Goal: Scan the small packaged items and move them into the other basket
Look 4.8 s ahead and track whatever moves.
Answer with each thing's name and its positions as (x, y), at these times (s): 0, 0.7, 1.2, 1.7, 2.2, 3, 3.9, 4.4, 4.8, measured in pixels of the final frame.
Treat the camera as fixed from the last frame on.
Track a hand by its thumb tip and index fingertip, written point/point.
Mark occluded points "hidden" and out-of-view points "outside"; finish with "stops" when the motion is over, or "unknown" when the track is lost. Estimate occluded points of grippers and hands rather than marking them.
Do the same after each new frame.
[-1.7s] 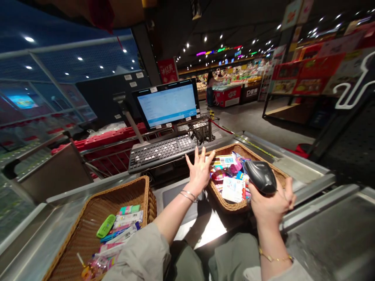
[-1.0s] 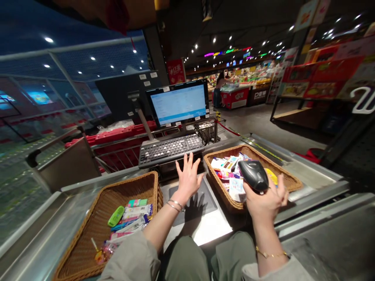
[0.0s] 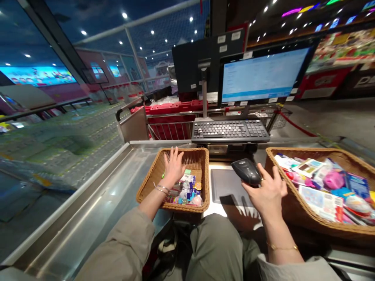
black handheld barcode scanner: (247, 172) (233, 172) (236, 173) (236, 172) (237, 173) (242, 172) stops
long white pen packet with dark blue end: (187, 180) (188, 174) (189, 170) (186, 175) (189, 171) (195, 147) (240, 150) stops
left hand: (185, 166)/(184, 154) (188, 188)/(191, 186) (182, 161)/(182, 159) (180, 175)/(180, 170) (178, 165)/(181, 166) (181, 149)/(183, 146) (223, 154)/(222, 151) stops
right hand: (243, 179)/(248, 179) (231, 180)/(235, 180) (233, 179)/(237, 181) (233, 180)/(238, 179) (235, 180)/(239, 181) (239, 180)/(244, 180) (241, 182)/(247, 181) stops

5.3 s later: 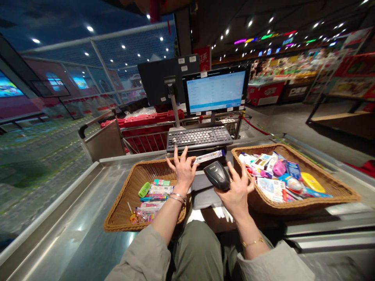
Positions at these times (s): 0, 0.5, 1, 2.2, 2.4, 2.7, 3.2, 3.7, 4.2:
black handheld barcode scanner: (217, 175) (237, 172) (285, 173) (271, 171) (269, 171) (237, 172) (215, 173) (216, 172) (219, 173)
long white pen packet with dark blue end: (209, 156) (217, 153) (243, 151) (269, 161) stops
bright blue pen: (151, 200) (151, 200) (151, 200) (151, 200) (151, 200) (151, 200) (151, 200) (158, 199) (164, 199)
left hand: (197, 163)/(195, 160) (204, 160)/(202, 156) (227, 157)/(225, 152) (239, 164)/(237, 152) (223, 171)/(221, 159) (194, 175)/(193, 165) (158, 187)/(161, 181) (156, 203)/(158, 197) (161, 203)/(163, 198)
right hand: (216, 184)/(220, 182) (233, 179)/(241, 170) (272, 177)/(300, 167) unknown

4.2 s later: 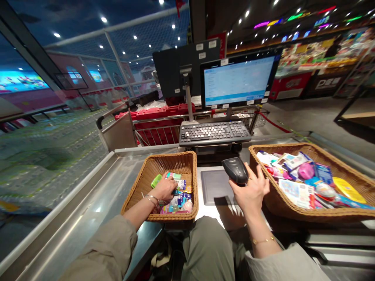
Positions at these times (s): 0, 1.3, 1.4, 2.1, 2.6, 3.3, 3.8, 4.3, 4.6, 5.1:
black handheld barcode scanner: (236, 170) (238, 171) (236, 171) (233, 173) (234, 174) (232, 175) (232, 175) (245, 174) (267, 172) (303, 177)
bright blue pen: (178, 192) (177, 170) (177, 164) (206, 153) (217, 153) (217, 154) (217, 154) (221, 153) (232, 152) (261, 151)
left hand: (173, 195)/(174, 191) (167, 173)/(168, 171) (167, 169)/(167, 166) (194, 160)/(193, 155) (204, 160)/(202, 155) (205, 161)/(204, 156) (206, 161)/(204, 157) (208, 161)/(207, 156) (218, 159)/(217, 154) (246, 157)/(244, 152)
right hand: (231, 177)/(239, 167) (232, 178)/(239, 173) (232, 178)/(237, 176) (231, 181)/(235, 180) (232, 182)/(235, 179) (231, 183)/(234, 179) (230, 185)/(234, 182) (241, 181)/(246, 175) (257, 179)/(273, 167) unknown

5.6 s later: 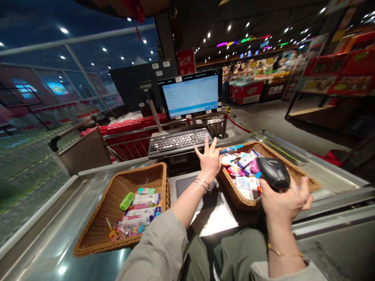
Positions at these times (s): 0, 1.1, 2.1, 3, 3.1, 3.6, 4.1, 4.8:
black handheld barcode scanner: (274, 173) (244, 171) (194, 178) (195, 178) (195, 178) (197, 178) (194, 179) (190, 182)
round orange lollipop: hidden hidden (161, 205) (161, 205) (161, 205) (160, 199) (152, 177) (174, 166)
left hand: (222, 156)/(222, 151) (195, 171)/(192, 160) (143, 193)/(145, 183) (160, 209)/(157, 211) (160, 208)/(158, 210) (157, 203)/(156, 207) (147, 184)/(148, 186) (172, 173)/(173, 173)
right hand: (259, 176)/(282, 170) (233, 176)/(252, 166) (189, 186)/(198, 172) (189, 185)/(198, 172) (190, 185)/(199, 172) (192, 186)/(200, 173) (191, 187)/(196, 181) (189, 190)/(192, 186)

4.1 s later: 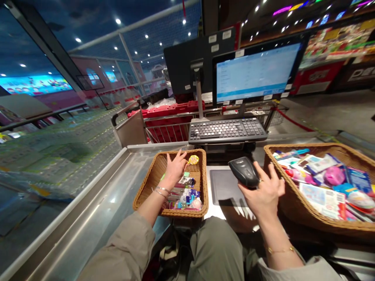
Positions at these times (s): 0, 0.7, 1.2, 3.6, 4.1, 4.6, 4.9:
black handheld barcode scanner: (244, 172) (239, 174) (238, 174) hidden hidden (322, 175) (278, 171)
round orange lollipop: (193, 160) (222, 153) (224, 154) hidden hidden hidden hidden
left hand: (187, 165)/(187, 167) (217, 159)/(217, 160) (218, 161)/(218, 161) (334, 175)/(324, 175) (331, 180)/(325, 166) (252, 166)/(253, 157) (205, 161)/(205, 157)

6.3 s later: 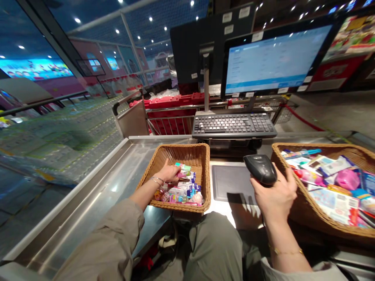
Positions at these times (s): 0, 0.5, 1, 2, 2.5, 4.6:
black handheld barcode scanner: (261, 169) (259, 170) (248, 172) (245, 173) (257, 172) hidden
pink tube with green end: (183, 174) (195, 155) (226, 151) (227, 154) (230, 154) (336, 161)
left hand: (179, 178)/(178, 175) (189, 159)/(189, 154) (216, 155)/(216, 150) (218, 158)/(218, 153) (220, 159)/(219, 154) (303, 158)/(303, 145)
right hand: (253, 175)/(268, 164) (253, 177)/(268, 166) (244, 180)/(250, 178) (242, 181)/(246, 173) (255, 181)/(259, 174) unknown

